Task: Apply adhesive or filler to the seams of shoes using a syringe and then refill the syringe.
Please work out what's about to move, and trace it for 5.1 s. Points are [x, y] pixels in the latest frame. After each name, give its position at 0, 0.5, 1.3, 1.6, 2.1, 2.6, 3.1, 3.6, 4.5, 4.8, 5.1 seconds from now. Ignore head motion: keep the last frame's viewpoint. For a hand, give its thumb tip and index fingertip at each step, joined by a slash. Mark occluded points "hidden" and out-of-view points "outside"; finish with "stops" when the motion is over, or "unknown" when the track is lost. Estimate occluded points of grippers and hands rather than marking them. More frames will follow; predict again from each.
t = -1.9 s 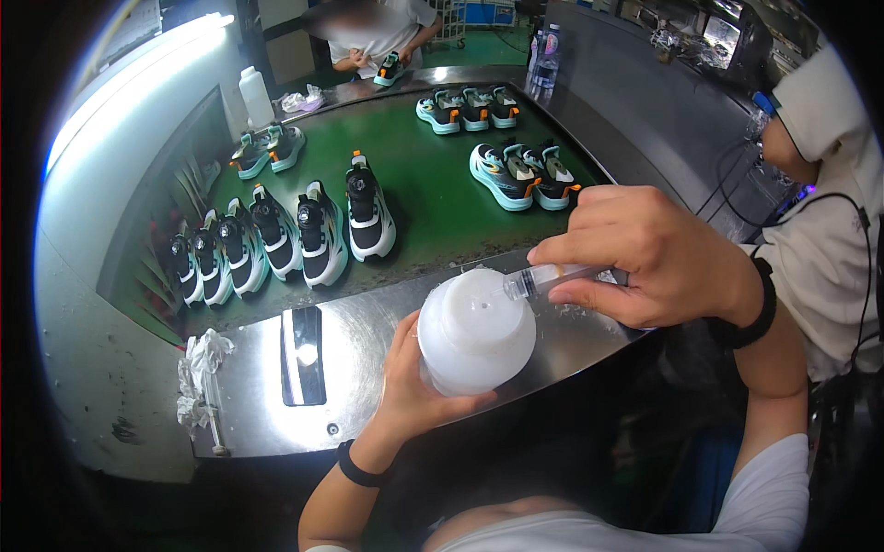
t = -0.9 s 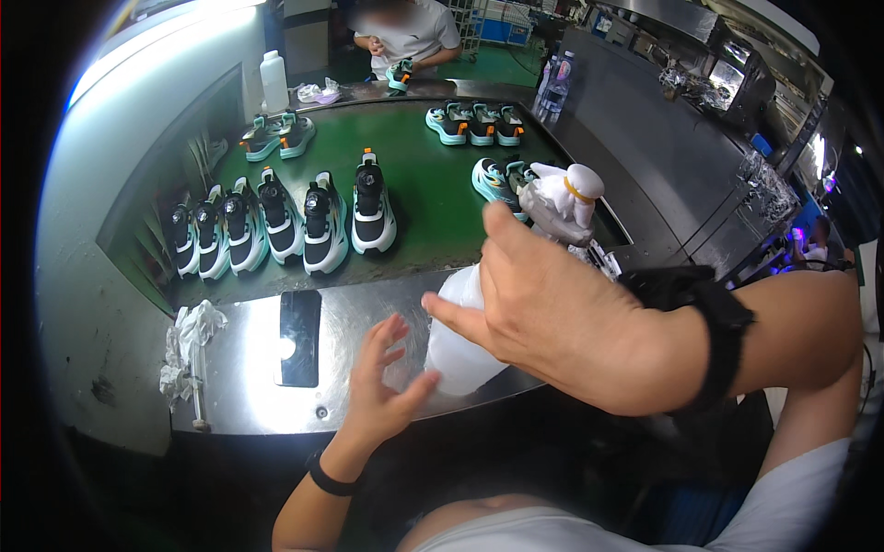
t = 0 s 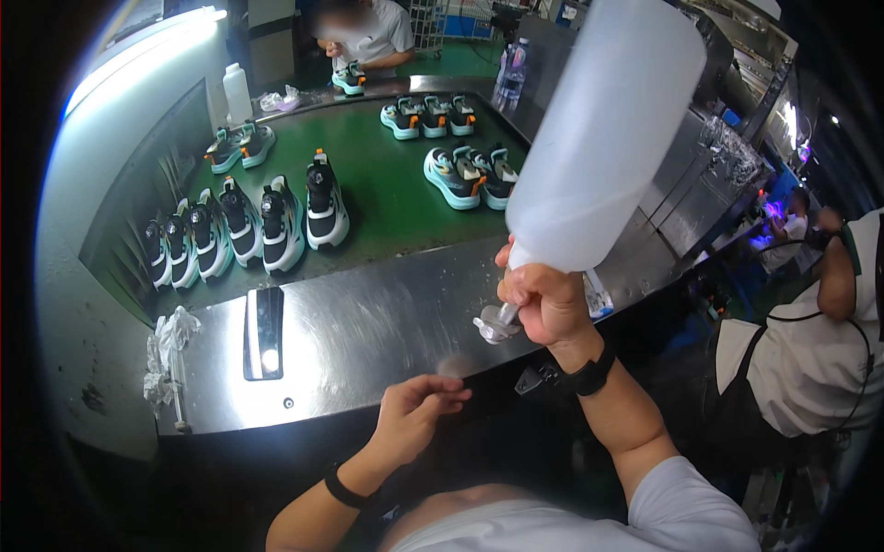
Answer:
white plastic bottle: [605, 135] [670, 156] [669, 152] [677, 152] [689, 145] [715, 124] [723, 132] [723, 118] [404, 39] [199, 236] [184, 304]
plastic syringe with padded plunger: [507, 313] [547, 324] [522, 345] [530, 352] [530, 344] [535, 352] [533, 361] [526, 365] [345, 164] [305, 117] [197, 140]
left hand: [444, 394]/[459, 386] [532, 363]/[544, 361] [519, 369]/[530, 359] [525, 385]/[524, 356] [523, 381]/[521, 351] [506, 409]/[502, 381] [507, 413]/[503, 387] [503, 420]/[497, 392] [259, 366]/[252, 360] [163, 347]/[158, 344] [184, 339]/[181, 336]
right hand: [517, 273]/[513, 240] [579, 279]/[561, 237] [551, 318]/[530, 256] [553, 316]/[544, 258] [571, 301]/[552, 231] [595, 302]/[565, 222] [580, 319]/[559, 226] [575, 328]/[543, 229] [447, 220]/[438, 179] [250, 175]/[229, 148] [187, 222]/[175, 222]

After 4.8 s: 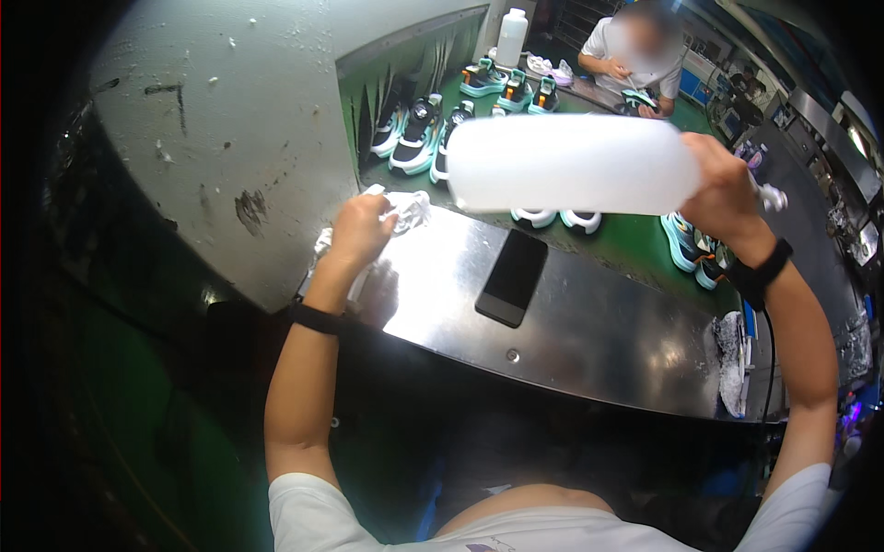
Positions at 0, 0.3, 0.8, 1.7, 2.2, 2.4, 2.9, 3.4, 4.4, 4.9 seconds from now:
white plastic bottle: [569, 164] [491, 203] [445, 209] [435, 200] stops
plastic syringe with padded plunger: [757, 193] [644, 102] [515, 35] [655, 328] [670, 436] [667, 436] [674, 436] [688, 459] [649, 437] [633, 472]
white tissue: [403, 210] [404, 205] [368, 162] [620, 377] [649, 404] [647, 399] [650, 401] [612, 435] [608, 442] [632, 465]
left hand: [395, 217]/[386, 210] [408, 222]/[403, 216] [345, 172]/[352, 172] [632, 399]/[639, 395] [663, 419]/[674, 406] [661, 423]/[662, 409] [655, 428]/[663, 414] [617, 446]/[623, 436] [620, 434]/[609, 428] [609, 483]/[613, 470]
right hand: [671, 171]/[675, 140] [567, 144]/[556, 134] [483, 134]/[440, 124] [644, 396]/[645, 333] [682, 420]/[677, 350] [680, 417]/[670, 347] [722, 394]/[669, 346] [636, 468]/[665, 386] [636, 435]/[644, 426] [633, 489]/[626, 477]

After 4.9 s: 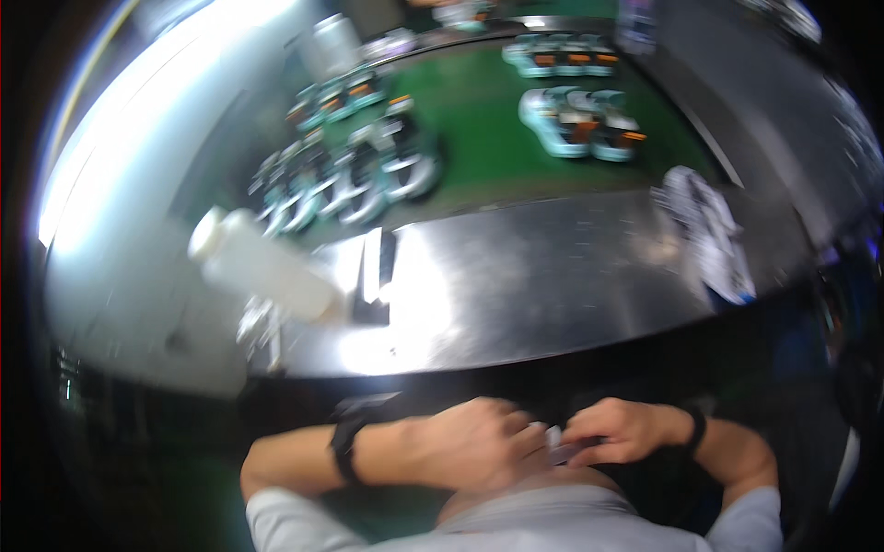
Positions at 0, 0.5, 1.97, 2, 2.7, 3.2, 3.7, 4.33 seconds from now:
plastic syringe with padded plunger: [573, 444] [562, 403] [568, 363] [569, 361] [539, 366] [528, 371] [555, 361] [650, 309]
white tissue: [554, 442] [574, 410] [590, 358] [588, 355] [438, 296] [598, 161] stops
yellow needle tip: hidden hidden hidden hidden hidden [506, 343] [550, 341] [646, 281]
left hand: [522, 470]/[522, 454] [539, 411]/[524, 410] [524, 363]/[510, 363] [520, 359]/[507, 358] [440, 306]/[433, 290] [490, 337]/[467, 302] [540, 338]/[520, 296] [611, 198]/[608, 188]
right hand: [575, 467]/[566, 452] [563, 405]/[561, 389] [565, 362]/[561, 350] [566, 359]/[562, 348] [527, 377]/[532, 356] [517, 382]/[528, 358] [548, 373]/[558, 349] [637, 321]/[633, 307]

